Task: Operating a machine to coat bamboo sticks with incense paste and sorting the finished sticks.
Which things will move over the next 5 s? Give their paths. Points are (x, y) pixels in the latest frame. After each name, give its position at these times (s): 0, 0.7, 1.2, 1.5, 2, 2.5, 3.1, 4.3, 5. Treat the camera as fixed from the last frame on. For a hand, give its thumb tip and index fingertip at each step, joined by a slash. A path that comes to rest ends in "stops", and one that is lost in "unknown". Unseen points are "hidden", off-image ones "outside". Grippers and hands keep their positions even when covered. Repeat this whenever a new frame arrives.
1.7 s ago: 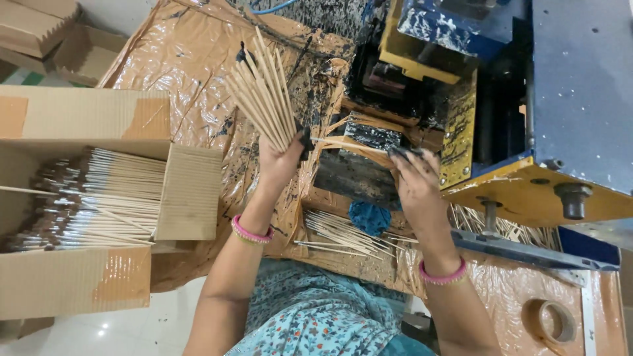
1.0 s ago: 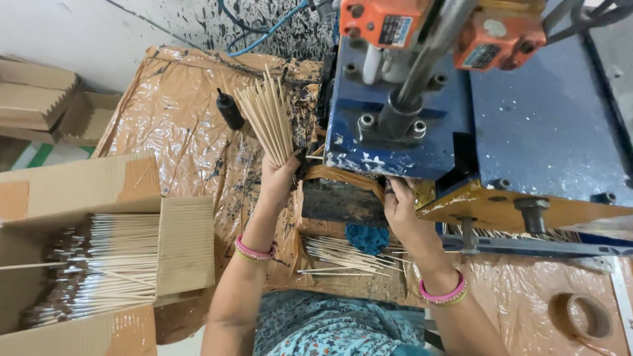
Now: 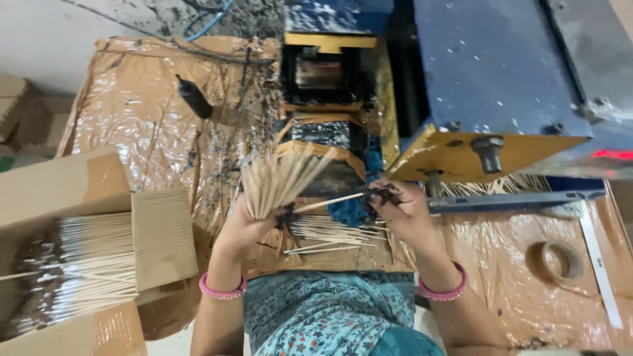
bundle of wooden sticks: (274, 184) (255, 95) (205, 182) (304, 217) (254, 92) (257, 130) (313, 209) (217, 169) (239, 77)
thin wooden stick: (328, 203) (305, 136) hidden hidden hidden hidden hidden hidden hidden
thin wooden stick: hidden hidden (228, 142) (367, 203) (324, 130) (323, 137) hidden hidden hidden
thin wooden stick: hidden hidden hidden hidden (282, 84) (312, 140) (348, 204) hidden hidden
thin wooden stick: hidden hidden hidden hidden hidden hidden hidden (237, 146) (313, 120)
left hand: (275, 211)/(286, 188) (280, 133)/(280, 127) (241, 200)/(242, 190) (287, 224)/(289, 220) (275, 132)/(277, 121) (278, 165)/(281, 156) (292, 224)/(295, 217) (248, 191)/(251, 183) (267, 119)/(267, 113)
right hand: (375, 201)/(372, 185) (377, 160)/(380, 148) (464, 190)/(468, 183) (386, 209)/(389, 188) (380, 150)/(366, 133) (382, 163)/(377, 151) (376, 203)/(377, 188) (468, 184)/(473, 172) (365, 137)/(351, 128)

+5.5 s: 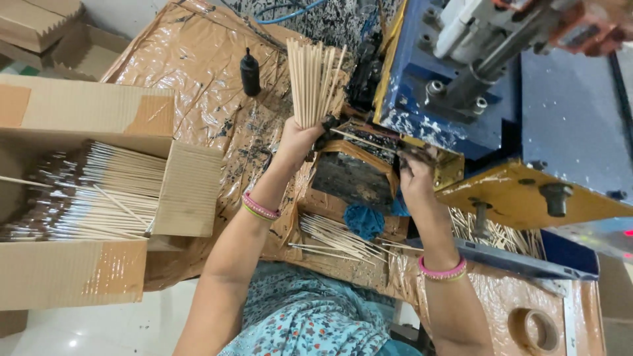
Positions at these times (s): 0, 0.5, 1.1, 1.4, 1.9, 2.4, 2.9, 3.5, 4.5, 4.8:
bundle of wooden sticks: (310, 86) (257, 173) (300, 83) (308, 84) (245, 199) (298, 140) (305, 86) (239, 158) (307, 84) (286, 123)
thin wooden stick: (334, 82) (315, 173) (352, 139) (341, 134) hidden hidden hidden hidden hidden hidden
thin wooden stick: hidden hidden hidden hidden (269, 172) (356, 186) (337, 135) hidden hidden hidden
thin wooden stick: hidden hidden hidden hidden hidden hidden hidden (274, 150) (337, 134) (359, 149)
left hand: (322, 127)/(324, 120) (286, 203)/(291, 193) (310, 126)/(314, 122) (322, 122)/(324, 121) (269, 210)/(271, 203) (311, 172)/(319, 155) (319, 127)/(322, 125) (266, 188)/(266, 176) (318, 128)/(321, 123) (302, 155)/(307, 149)
right hand: (405, 170)/(404, 158) (460, 242)/(474, 231) (391, 169)/(387, 154) (402, 175)/(404, 161) (472, 229)/(478, 219) (398, 202)/(397, 189) (397, 179)/(397, 162) (476, 233)/(486, 229) (396, 178)/(398, 163) (409, 181)/(407, 175)

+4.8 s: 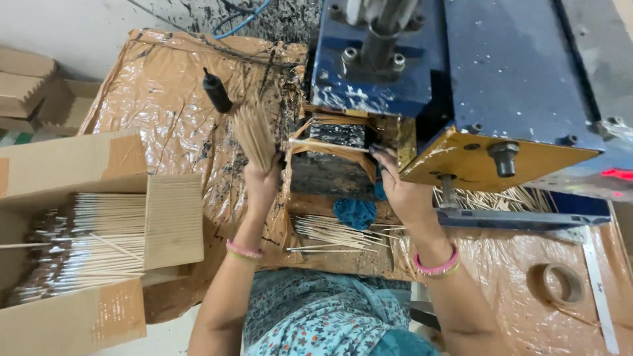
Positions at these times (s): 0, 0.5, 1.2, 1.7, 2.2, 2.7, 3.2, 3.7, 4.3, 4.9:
bundle of wooden sticks: (254, 136) (307, 214) (270, 86) (225, 181) (268, 144) (279, 88) (249, 203) (289, 188) (274, 185) (267, 88)
thin wooden stick: hidden (345, 209) (311, 128) hidden hidden hidden hidden hidden hidden hidden
thin wooden stick: hidden hidden hidden (245, 154) (329, 177) (317, 134) hidden hidden hidden hidden
thin wooden stick: hidden hidden hidden hidden hidden hidden hidden (348, 196) (336, 197) (332, 128)
left hand: (277, 164)/(281, 157) (291, 225)/(298, 218) (289, 125)/(291, 122) (257, 199)/(260, 191) (279, 177)/(286, 170) (295, 131)/(298, 128) (262, 215)/(264, 203) (295, 211)/(301, 198) (287, 207)/(289, 190) (290, 122)/(291, 125)
right hand: (387, 167)/(385, 162) (386, 219)/(388, 196) (377, 161)/(375, 145) (451, 204)/(453, 194) (377, 184)/(374, 173) (384, 163)/(381, 146) (447, 195)/(450, 190) (378, 196)/(376, 187) (382, 194)/(381, 188) (380, 150)/(370, 135)

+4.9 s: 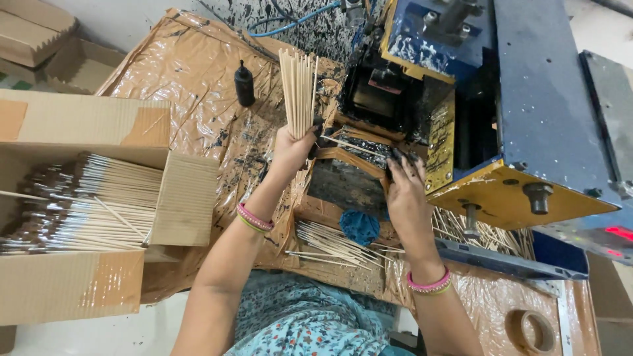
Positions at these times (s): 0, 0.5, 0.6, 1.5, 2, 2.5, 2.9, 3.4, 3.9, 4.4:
bundle of wooden sticks: (299, 96) (303, 104) (304, 105) (229, 194) (297, 107) (301, 103) (262, 196) (305, 187) (305, 97) (266, 142)
thin wooden stick: hidden hidden hidden (289, 185) (350, 163) (332, 148) hidden hidden hidden hidden
thin wooden stick: hidden hidden hidden hidden (329, 109) (328, 101) (339, 151) (354, 214) (356, 150) (394, 175)
left hand: (314, 133)/(314, 136) (315, 142)/(316, 144) (317, 142)/(317, 144) (267, 216)/(270, 211) (310, 149)/(315, 147) (318, 140)/(319, 143) (270, 212)/(275, 203) (304, 209)/(308, 198) (319, 135)/(322, 135) (288, 167)/(294, 171)
right hand: (397, 178)/(390, 162) (397, 189)/(394, 166) (398, 190)/(396, 166) (451, 244)/(460, 233) (393, 190)/(386, 177) (392, 186)/(393, 180) (447, 232)/(451, 230) (389, 224)/(390, 214) (400, 187)/(393, 165) (439, 214)/(439, 211)

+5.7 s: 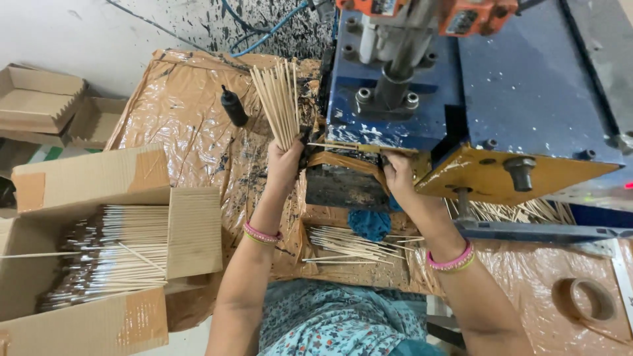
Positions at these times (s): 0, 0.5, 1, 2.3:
bundle of wooden sticks: (278, 106) (216, 206) (258, 135) (320, 209)
thin wooden stick: hidden (266, 185) (334, 173) hidden
thin wooden stick: hidden hidden (302, 122) (367, 214)
left hand: (300, 141)/(303, 141) (258, 219)/(257, 212) (289, 167)/(290, 158) (308, 228)/(311, 223)
right hand: (388, 164)/(385, 152) (464, 229)/(475, 215) (383, 186)/(378, 176) (393, 218)/(393, 208)

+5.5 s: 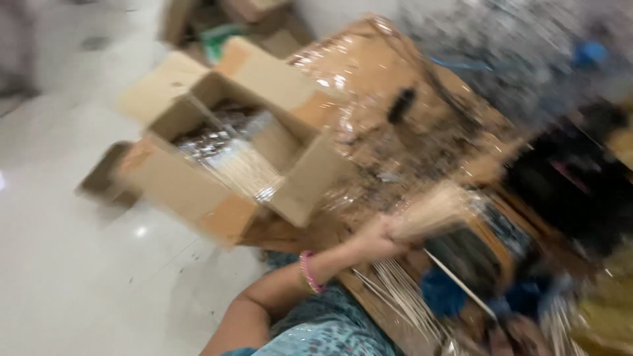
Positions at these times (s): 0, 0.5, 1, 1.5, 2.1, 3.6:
bundle of wooden sticks: (427, 214) (442, 148) (403, 159) (383, 276) (454, 143) (456, 143)
thin wooden stick: (460, 284) (452, 207) (480, 237) hidden hidden hidden
thin wooden stick: hidden hidden hidden (439, 286) (455, 203) hidden
thin wooden stick: hidden hidden hidden hidden (483, 154) (457, 205)
left hand: (411, 249)/(420, 242) (444, 193)/(444, 194) (413, 202)/(424, 197) (380, 263)/(377, 259) (445, 190)/(451, 191) (447, 188)/(449, 188)

